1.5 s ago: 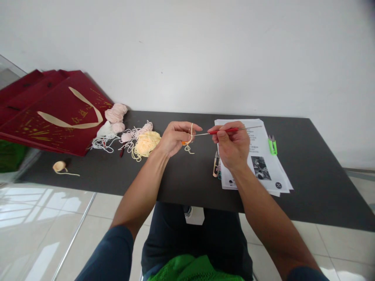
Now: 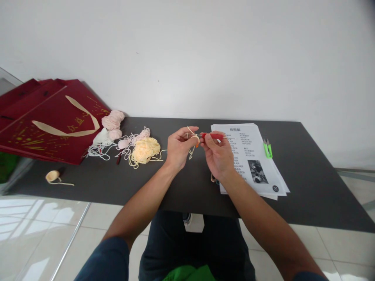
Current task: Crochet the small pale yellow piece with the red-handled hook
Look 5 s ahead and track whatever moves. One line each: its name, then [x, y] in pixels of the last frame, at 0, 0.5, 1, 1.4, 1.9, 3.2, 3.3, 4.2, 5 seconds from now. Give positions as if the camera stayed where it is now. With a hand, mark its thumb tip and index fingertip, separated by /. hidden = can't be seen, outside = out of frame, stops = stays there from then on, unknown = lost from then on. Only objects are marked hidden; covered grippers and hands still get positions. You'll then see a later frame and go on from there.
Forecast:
red-handled crochet hook: [211, 136] [216, 135] [222, 137] [222, 139] [216, 144] [216, 135] [218, 136] [215, 144] [214, 139]
left hand: [200, 139]/[197, 129] [199, 138]/[195, 124] [198, 137]/[194, 124] [195, 136]/[192, 124] [192, 134]/[188, 125] [199, 137]/[191, 121] [198, 137]/[191, 120] [193, 134]/[187, 123] [196, 134]/[193, 120]
right hand: [206, 135]/[211, 135] [211, 133]/[215, 134] [214, 135]/[221, 134] [211, 137]/[218, 136] [205, 142]/[207, 140] [211, 133]/[213, 135] [212, 134]/[216, 135] [205, 143]/[207, 140] [205, 139]/[208, 135]

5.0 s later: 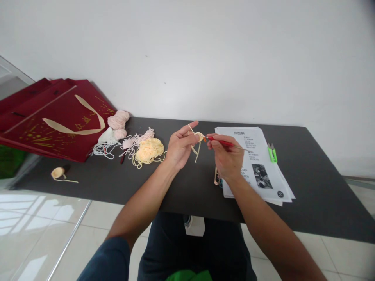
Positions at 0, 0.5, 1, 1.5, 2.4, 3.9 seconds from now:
red-handled crochet hook: [220, 141] [222, 145] [230, 139] [229, 138] [217, 138] [226, 139]
small pale yellow crochet piece: [200, 137] [199, 144] [199, 146] [201, 145] [202, 142] [198, 144]
left hand: [201, 136]/[198, 122] [201, 141]/[199, 128] [202, 144]/[205, 132] [204, 143]/[204, 136] [205, 138]/[200, 125] [202, 140]/[200, 126]
right hand: [211, 141]/[214, 138] [213, 143]/[216, 142] [219, 138]/[226, 137] [221, 136]/[227, 137] [214, 135]/[216, 136] [216, 138]/[221, 137]

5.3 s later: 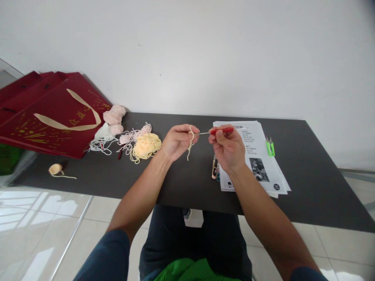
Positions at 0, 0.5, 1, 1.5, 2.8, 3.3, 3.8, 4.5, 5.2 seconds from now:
red-handled crochet hook: [222, 131] [215, 131] [212, 132] [213, 132] [224, 137] [217, 143] [218, 142] [213, 142] [212, 137]
left hand: [195, 137]/[197, 131] [202, 135]/[201, 129] [203, 135]/[200, 120] [202, 135]/[198, 118] [196, 132]/[192, 118] [194, 130]/[189, 120] [194, 128]/[188, 120] [193, 127]/[186, 119] [195, 129]/[193, 117]
right hand: [216, 130]/[219, 130] [212, 129]/[213, 130] [209, 130]/[210, 130] [210, 130]/[211, 131] [213, 134]/[219, 134] [208, 140]/[210, 138] [208, 140]/[210, 137] [204, 140]/[205, 137] [204, 137]/[206, 133]

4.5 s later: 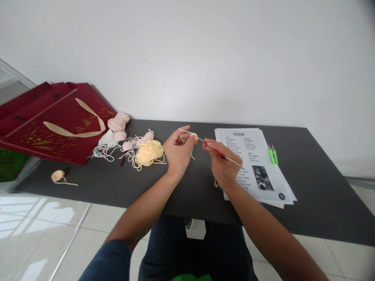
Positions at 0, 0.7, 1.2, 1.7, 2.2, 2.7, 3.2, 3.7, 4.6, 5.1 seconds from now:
red-handled crochet hook: [216, 151] [214, 146] [222, 147] [228, 141] [223, 138] [218, 139] [218, 140] [215, 145] [229, 139] [227, 142]
small pale yellow crochet piece: [195, 139] [196, 140] [197, 146] [196, 148] [201, 145] [197, 145] [199, 144] [199, 144] [199, 146] [193, 147]
left hand: [195, 135]/[189, 127] [198, 137]/[195, 125] [199, 141]/[197, 127] [198, 144]/[199, 130] [204, 142]/[201, 135] [201, 140]/[199, 127] [203, 139]/[196, 123] [201, 138]/[196, 124] [203, 142]/[199, 125] [196, 146]/[202, 130]
right hand: [207, 148]/[208, 145] [207, 145]/[208, 141] [214, 145]/[215, 144] [218, 140]/[224, 140] [219, 137]/[221, 139] [214, 137]/[215, 138] [212, 139]/[214, 137] [208, 145]/[209, 140] [221, 139]/[226, 138] [219, 142]/[224, 140]

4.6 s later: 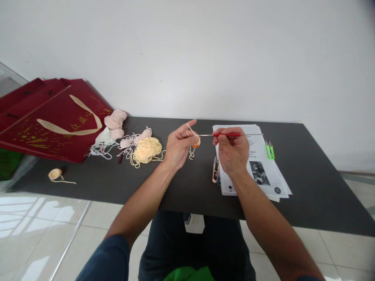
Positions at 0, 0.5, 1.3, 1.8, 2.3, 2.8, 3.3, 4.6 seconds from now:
red-handled crochet hook: [227, 134] [224, 137] [215, 134] [214, 136] [223, 137] [227, 137] [222, 142] [213, 148]
left hand: [201, 138]/[197, 121] [194, 142]/[199, 126] [204, 140]/[202, 134] [204, 138]/[200, 125] [201, 138]/[197, 123] [199, 137]/[195, 124] [197, 135]/[192, 125] [194, 133]/[188, 123]
right hand: [218, 134]/[223, 134] [216, 137]/[221, 136] [212, 134]/[213, 134] [210, 134]/[211, 134] [214, 136]/[220, 135] [216, 136]/[222, 136] [213, 140]/[219, 139] [203, 148]/[202, 145]

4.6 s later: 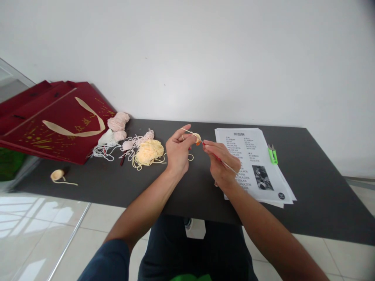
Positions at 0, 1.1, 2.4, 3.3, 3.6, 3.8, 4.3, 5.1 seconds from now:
red-handled crochet hook: [216, 152] [224, 146] [222, 138] [220, 139] [215, 153] [214, 154] [224, 140] [229, 143]
left hand: [197, 136]/[191, 126] [198, 143]/[199, 129] [203, 143]/[202, 137] [204, 140]/[199, 124] [202, 137]/[195, 122] [200, 136]/[196, 123] [202, 141]/[199, 125] [198, 144]/[201, 129]
right hand: [206, 152]/[205, 149] [215, 145]/[217, 144] [218, 136]/[220, 137] [214, 138]/[217, 136] [206, 152]/[206, 145] [204, 153]/[206, 147] [217, 140]/[219, 138] [221, 142]/[224, 141]

